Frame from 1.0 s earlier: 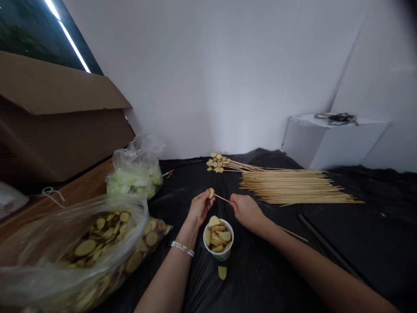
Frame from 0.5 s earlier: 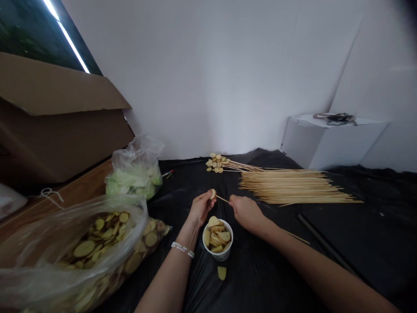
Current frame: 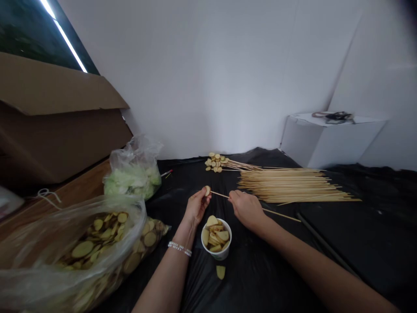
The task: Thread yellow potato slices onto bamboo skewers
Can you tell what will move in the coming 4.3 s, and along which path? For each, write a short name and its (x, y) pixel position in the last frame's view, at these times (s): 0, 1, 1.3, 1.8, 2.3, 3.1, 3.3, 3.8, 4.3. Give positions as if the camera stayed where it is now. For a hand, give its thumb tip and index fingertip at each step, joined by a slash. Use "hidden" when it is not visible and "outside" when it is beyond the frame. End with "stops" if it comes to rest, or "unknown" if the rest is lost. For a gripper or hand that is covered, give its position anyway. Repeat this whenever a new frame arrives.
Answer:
bamboo skewer: (253, 206) (249, 210) (248, 206) (246, 203) (244, 206) (246, 203) (245, 202) (242, 203) (242, 203)
round yellow potato slice: (207, 190) (209, 191) (210, 191) (209, 190) (213, 191) (216, 192) stops
left hand: (206, 189)/(209, 188) (208, 189)/(210, 189) (211, 189)/(213, 190) (210, 188)/(212, 189) (215, 189)/(216, 191) (219, 189)/(220, 192) stops

